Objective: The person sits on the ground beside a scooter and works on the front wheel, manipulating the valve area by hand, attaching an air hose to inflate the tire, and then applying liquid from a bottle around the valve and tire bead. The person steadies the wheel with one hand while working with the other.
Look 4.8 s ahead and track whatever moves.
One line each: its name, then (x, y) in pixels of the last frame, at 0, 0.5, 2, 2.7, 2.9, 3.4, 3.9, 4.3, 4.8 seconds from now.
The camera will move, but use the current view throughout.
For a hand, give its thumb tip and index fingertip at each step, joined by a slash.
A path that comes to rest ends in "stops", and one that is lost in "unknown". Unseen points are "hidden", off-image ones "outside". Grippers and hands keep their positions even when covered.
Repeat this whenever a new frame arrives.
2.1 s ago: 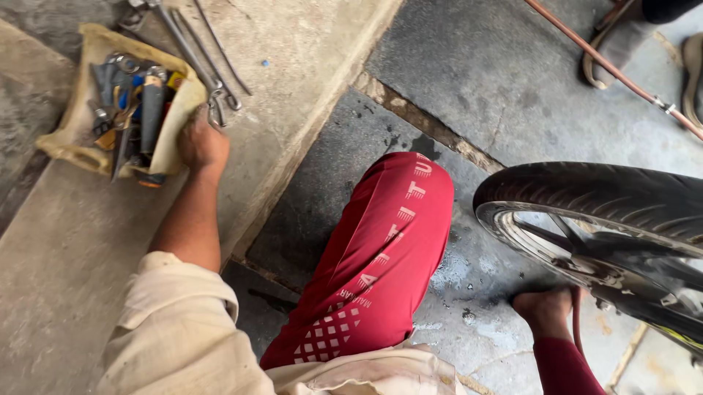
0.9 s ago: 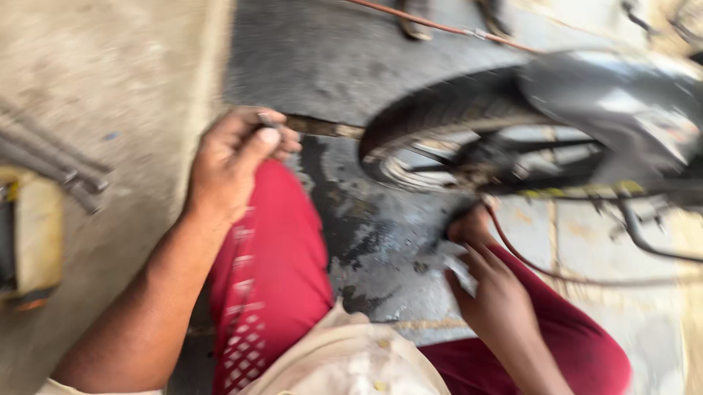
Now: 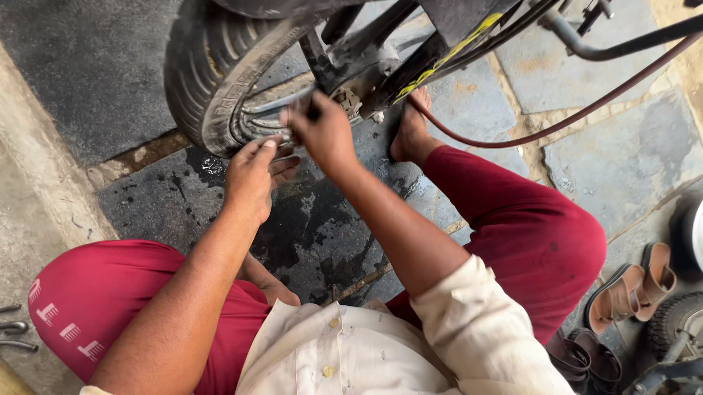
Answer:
motorcycle front wheel with black tire: (313, 66) (313, 66) (302, 56) (299, 63) (300, 62) (308, 57) stops
small metal valve key: (256, 123) (265, 83) hidden (277, 80) (276, 81) hidden hidden hidden hidden
left hand: (271, 145)/(282, 143) (274, 150)/(285, 147) (264, 140)/(263, 146) (265, 149)/(263, 152) (268, 147)/(265, 149) (270, 145)/(270, 149) (262, 147)/(262, 149) stops
right hand: (287, 116)/(292, 109) (278, 74)/(271, 83) (278, 91)/(290, 88) (276, 89)/(285, 82) (273, 89)/(287, 82) (266, 92)/(277, 87) (289, 93)/(292, 95) (303, 83)/(289, 79) (298, 88)/(305, 94)

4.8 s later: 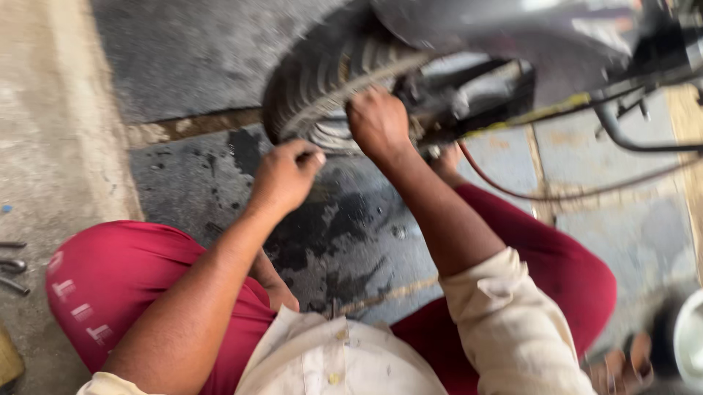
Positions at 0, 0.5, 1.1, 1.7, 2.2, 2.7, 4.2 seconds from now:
motorcycle front wheel with black tire: (384, 86) (394, 83) (398, 82) (392, 87) (387, 88) (390, 85) (401, 101)
left hand: (322, 155)/(318, 151) (218, 143)/(208, 126) outside (348, 143)/(348, 130) (343, 110)/(349, 106) (208, 146)/(228, 141) outside
right hand: (361, 106)/(364, 113) (363, 99)/(359, 86) (374, 104)/(374, 106) (365, 107)/(357, 102) (360, 114)/(364, 111) (356, 108)/(364, 104) (381, 100)/(390, 95)

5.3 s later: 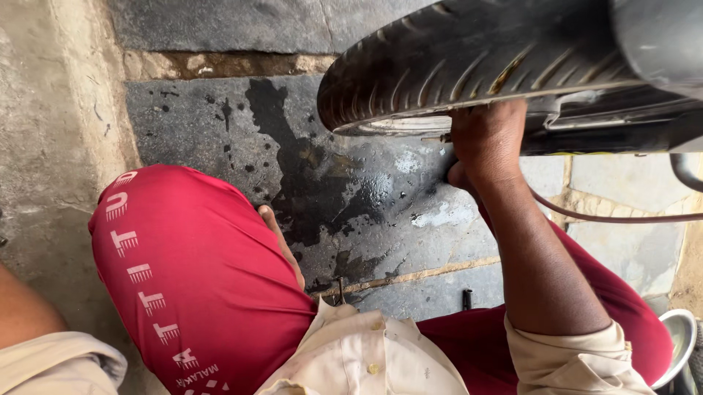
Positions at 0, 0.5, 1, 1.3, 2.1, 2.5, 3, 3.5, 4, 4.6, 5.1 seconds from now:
motorcycle front wheel with black tire: (489, 77) (447, 92) (471, 107) (470, 93) (436, 84) (448, 85) (441, 75) (455, 81) (458, 84) (459, 62) (478, 148)
small metal valve key: hidden hidden hidden hidden (437, 101) hidden hidden hidden hidden (414, 69) (454, 143)
tool with yellow wooden handle: hidden outside outside outside (214, 154) (202, 175) stops
left hand: (22, 135)/outside outside unknown
right hand: (464, 95)/(463, 95) (465, 100)/(473, 90) (463, 116)/(476, 103) (452, 110)/(466, 83) (418, 90)/(432, 87) (399, 67)/(406, 40) (400, 73)/(408, 50) (425, 66)/(422, 84) (429, 75)/(425, 73) (418, 65)/(404, 57) (452, 145)/(440, 143)

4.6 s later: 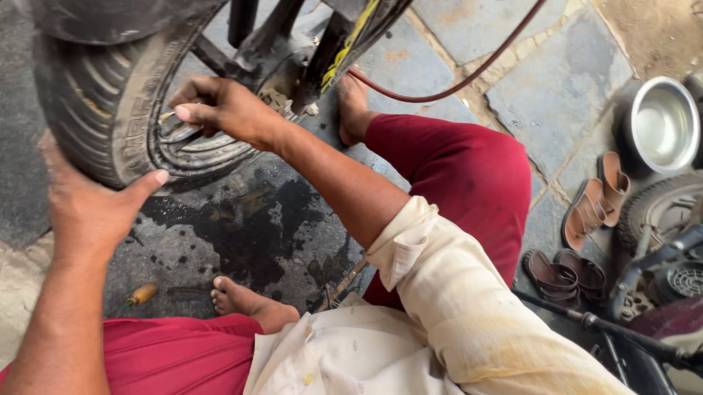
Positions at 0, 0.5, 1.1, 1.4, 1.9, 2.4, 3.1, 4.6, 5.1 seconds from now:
motorcycle front wheel with black tire: (214, 77) (289, 123) (333, 82) (335, 83) (331, 83) (331, 88) (324, 125) (211, 80) (196, 72)
small metal valve key: (179, 112) (262, 134) (347, 157) (343, 158) (346, 158) (344, 160) (326, 170) (173, 105) (155, 87)
left hand: (164, 179)/(57, 131) (261, 245)/(196, 193) (337, 242)/(334, 218) (332, 248)/(333, 219) (333, 244)/(332, 217) (322, 257)/(305, 221) (312, 234)/(294, 197) (143, 169)/(27, 119) (107, 144)/outside
right hand: (169, 110)/(170, 108) (278, 132)/(274, 136) (352, 162)/(341, 152) (348, 161)/(336, 154) (352, 148)/(336, 150) (350, 152)/(332, 151) (334, 163)/(322, 151) (180, 84)/(166, 89) (173, 83)/(168, 81)

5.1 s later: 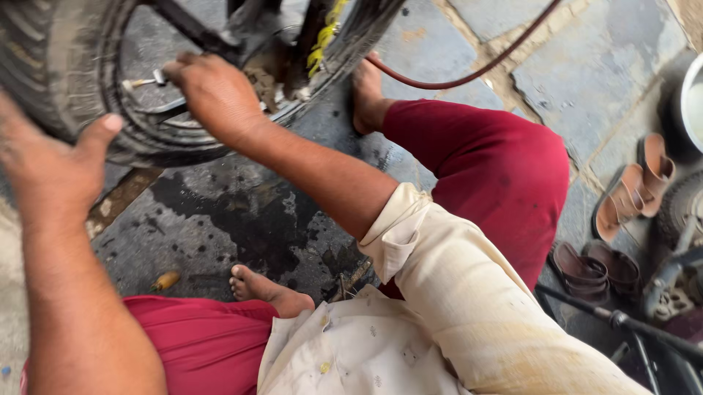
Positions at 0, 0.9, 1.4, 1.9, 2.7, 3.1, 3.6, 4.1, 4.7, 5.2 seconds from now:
motorcycle front wheel with black tire: (198, 60) (221, 50) (216, 53) (214, 57) (220, 74) (220, 74) (220, 74) (224, 69) (227, 44) (212, 42)
small metal valve key: (157, 78) (168, 72) (169, 77) (171, 78) (204, 126) (236, 173) (261, 210) (261, 220) stops
left hand: (114, 137)/outside (148, 76)/(159, 59) (153, 78)/(160, 61) (150, 75)/(158, 55) (186, 105)/(199, 91) (242, 194)/(244, 197) (264, 205)/(252, 204) (198, 150)/(156, 126) (160, 133)/(30, 64) (170, 42)/outside
right hand: (174, 72)/(169, 71) (190, 78)/(176, 64) (177, 74)/(174, 59) (190, 72)/(185, 66) (214, 135)/(205, 106) (277, 168)/(279, 162) (269, 129)/(280, 135) (280, 103)/(290, 105) (301, 80)/(309, 84) (299, 87)/(304, 87)

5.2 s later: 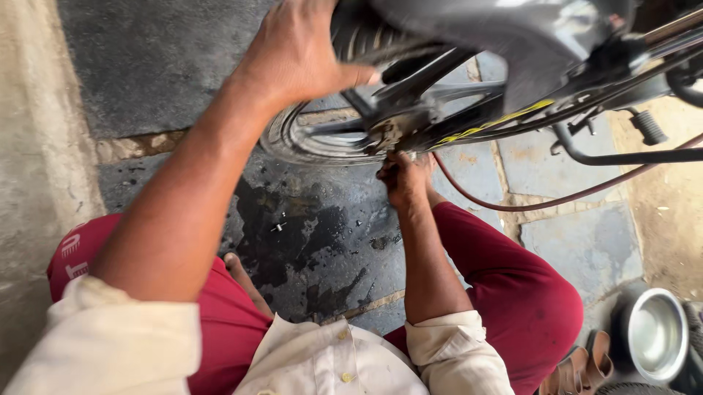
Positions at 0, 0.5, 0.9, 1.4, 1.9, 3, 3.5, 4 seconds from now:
motorcycle front wheel with black tire: (379, 93) (395, 100) (372, 96) (384, 91) (386, 88) (358, 125) (373, 109) (358, 110)
tool with yellow wooden handle: (164, 231) (164, 231) (164, 231) (164, 231) (164, 231) (164, 231) (164, 231) (96, 184)
left hand: (366, 80)/outside (331, 129)/(302, 50) (305, 146)/(271, 59) (306, 138)/(286, 71) (309, 133)/(287, 60) (31, 247)/(33, 238) (183, 237)/(149, 221) (159, 221)/(133, 188)
right hand: (390, 149)/(394, 151) (393, 154)/(395, 157) (357, 149)/(362, 151) (401, 104)/(416, 79) (411, 87)/(405, 79) (372, 96)/(364, 68) (401, 82)/(397, 58) (419, 92)/(406, 71)

